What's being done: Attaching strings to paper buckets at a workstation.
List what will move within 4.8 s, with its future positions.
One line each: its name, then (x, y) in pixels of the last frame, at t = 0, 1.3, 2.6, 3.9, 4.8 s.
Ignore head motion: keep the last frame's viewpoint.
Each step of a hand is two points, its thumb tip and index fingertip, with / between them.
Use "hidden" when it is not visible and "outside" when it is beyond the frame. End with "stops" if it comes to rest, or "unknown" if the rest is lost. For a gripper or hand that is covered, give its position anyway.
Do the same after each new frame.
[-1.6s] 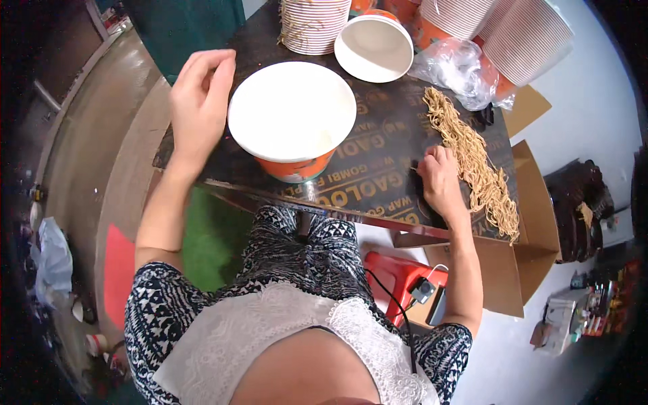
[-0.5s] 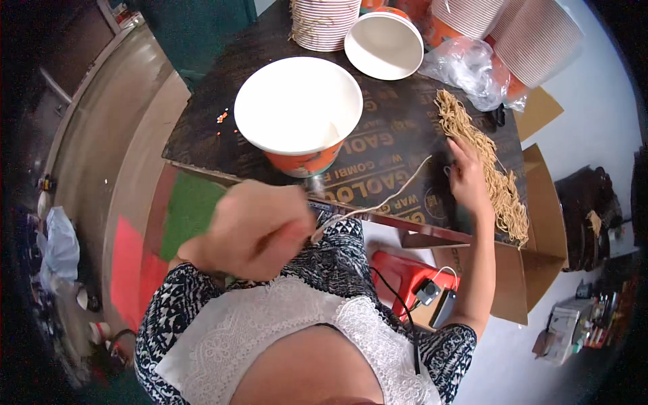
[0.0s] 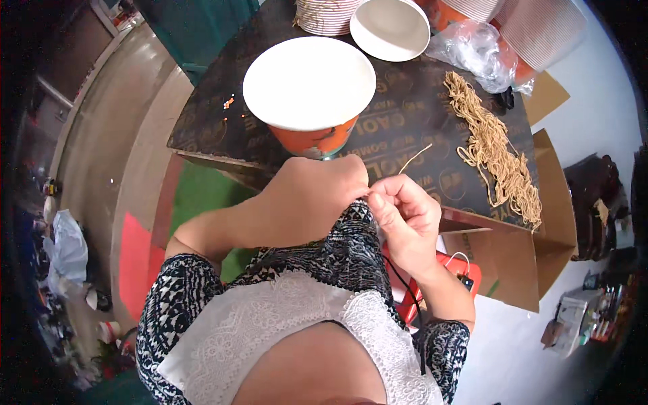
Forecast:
orange paper bucket with white interior: (310, 98) (314, 111) (316, 110) (312, 107) (327, 96)
piece of tan twine: (405, 166) (412, 161) (372, 121) (384, 107) (367, 110)
left hand: (358, 196)/(356, 193) (338, 136)/(346, 134) (361, 129)/(358, 126) (363, 120)/(357, 118) (353, 122)/(349, 120)
right hand: (373, 195)/(368, 196) (351, 142)/(357, 147) (376, 111)/(374, 114) (370, 137)/(371, 130) (371, 125)/(366, 117)

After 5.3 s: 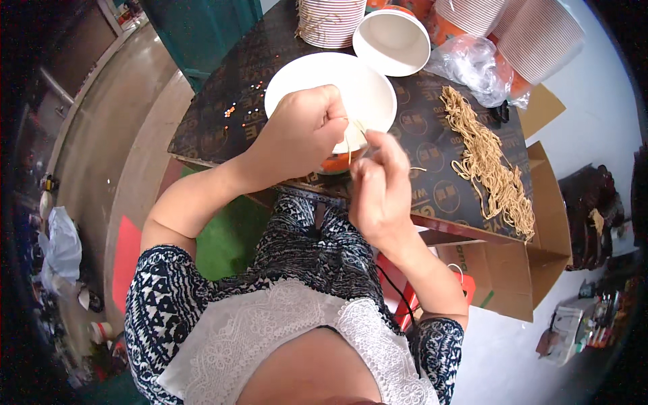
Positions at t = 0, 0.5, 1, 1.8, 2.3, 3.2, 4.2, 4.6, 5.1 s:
piece of tan twine: (361, 134) (367, 140) (362, 142) (369, 151) (361, 150) (420, 163) (437, 127) (389, 114) (390, 109)
left hand: (342, 123)/(335, 129) (345, 115)/(337, 121) (339, 123)/(341, 120) (358, 149)/(350, 142) (350, 138)/(345, 137) (276, 90)/(304, 81) (380, 205)/(375, 186) (362, 201)/(355, 196) (335, 185)/(332, 170)
right hand: (357, 165)/(365, 157) (357, 159)/(364, 147) (370, 147)/(372, 141) (374, 135)/(360, 148) (374, 150)/(361, 147) (428, 170)/(427, 170) (457, 141)/(441, 146) (382, 201)/(381, 173) (380, 181)/(374, 172)

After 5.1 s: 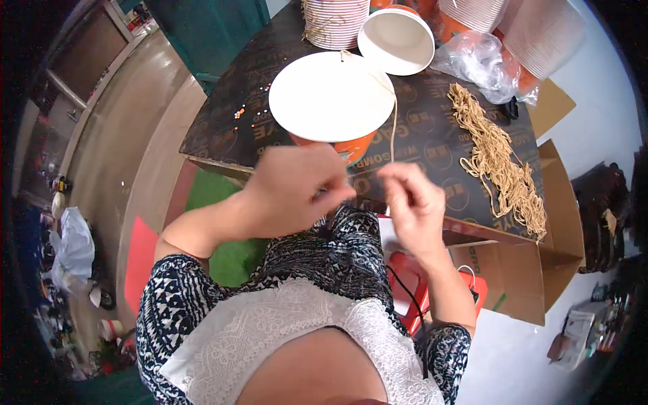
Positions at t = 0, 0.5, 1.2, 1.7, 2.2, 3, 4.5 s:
orange paper bucket with white interior: (332, 107) (337, 115) (345, 126) (350, 127) (351, 127) (358, 119) (386, 111)
piece of tan twine: (395, 111) (376, 74) (388, 75) hidden hidden hidden (443, 145)
left hand: (343, 190)/(338, 175) (326, 112)/(336, 108) (314, 89)/(325, 89) (334, 90)/(353, 84) (367, 100)/(377, 96) (370, 147)/(369, 147) (315, 100)/(331, 72)
right hand: (388, 184)/(381, 175) (387, 128)/(382, 92) (414, 96)/(405, 73) (400, 97)/(401, 95) (383, 117)/(390, 97) (384, 150)/(391, 138) (465, 167)/(462, 134)

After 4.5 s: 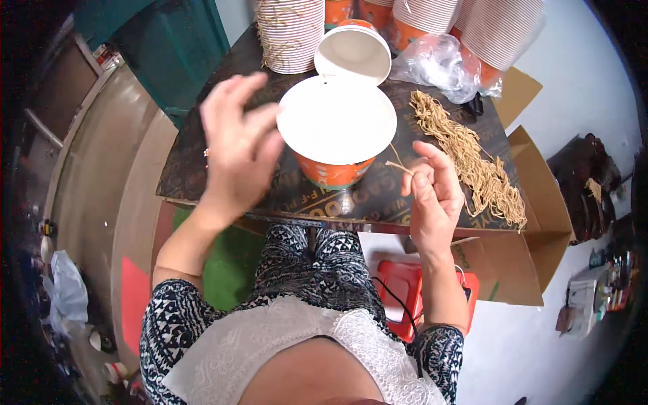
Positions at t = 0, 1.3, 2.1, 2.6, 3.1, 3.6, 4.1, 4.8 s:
orange paper bucket with white interior: (336, 132) (336, 132) (337, 139) (336, 136) (346, 121) (355, 124) (345, 143) (354, 148)
piece of tan twine: (396, 157) (381, 174) (379, 174) (384, 165) (408, 113) (408, 149) (385, 161) (364, 108)
left hand: (273, 134)/(281, 108) (337, 137)/(338, 138) (349, 175)/(345, 174) (354, 167)/(344, 175) (365, 167)/(364, 164) (361, 171)/(362, 164) (361, 175)/(363, 175) (378, 179)/(373, 178)
right hand: (418, 174)/(415, 143) (362, 190)/(368, 199) (353, 187)/(362, 187) (365, 187)/(369, 182) (412, 142)/(407, 128) (422, 140)/(422, 129) (391, 148)/(387, 135) (404, 128)/(402, 99)

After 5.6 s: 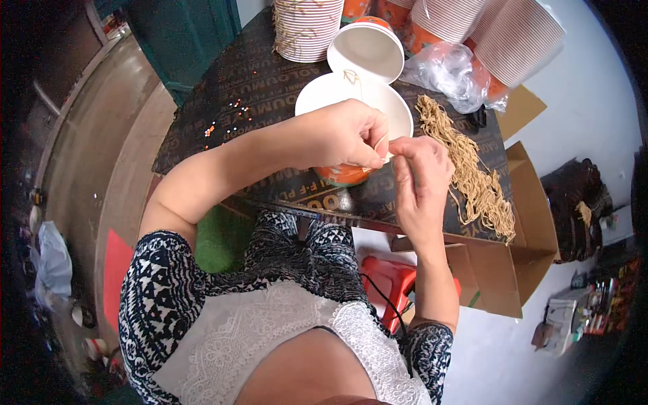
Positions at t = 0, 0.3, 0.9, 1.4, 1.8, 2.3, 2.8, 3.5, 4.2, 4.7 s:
orange paper bucket with white interior: (352, 128) (358, 126) (361, 122) (364, 122) (358, 114) (364, 116) (369, 119) (357, 120) (352, 124) (360, 126)
piece of tan twine: (379, 140) (379, 139) (385, 134) (378, 134) (370, 136) (374, 124) (384, 114) (369, 101) (374, 115) (395, 114)
left hand: (378, 167)/(378, 160) (377, 158)/(379, 149) (383, 147)/(379, 145) (376, 135)/(372, 135) (370, 125)/(365, 127) (369, 118)/(364, 115) (366, 125)/(361, 122) (370, 141)/(376, 138) (361, 158)/(358, 152) (322, 131)/(319, 127)
right hand: (395, 161)/(394, 155) (389, 158)/(385, 151) (392, 160)/(388, 153) (391, 177)/(395, 174) (387, 179)/(387, 174) (391, 167)/(393, 156) (390, 149)/(391, 147) (379, 160)/(381, 156) (389, 155)/(390, 158) (402, 163)/(406, 164)

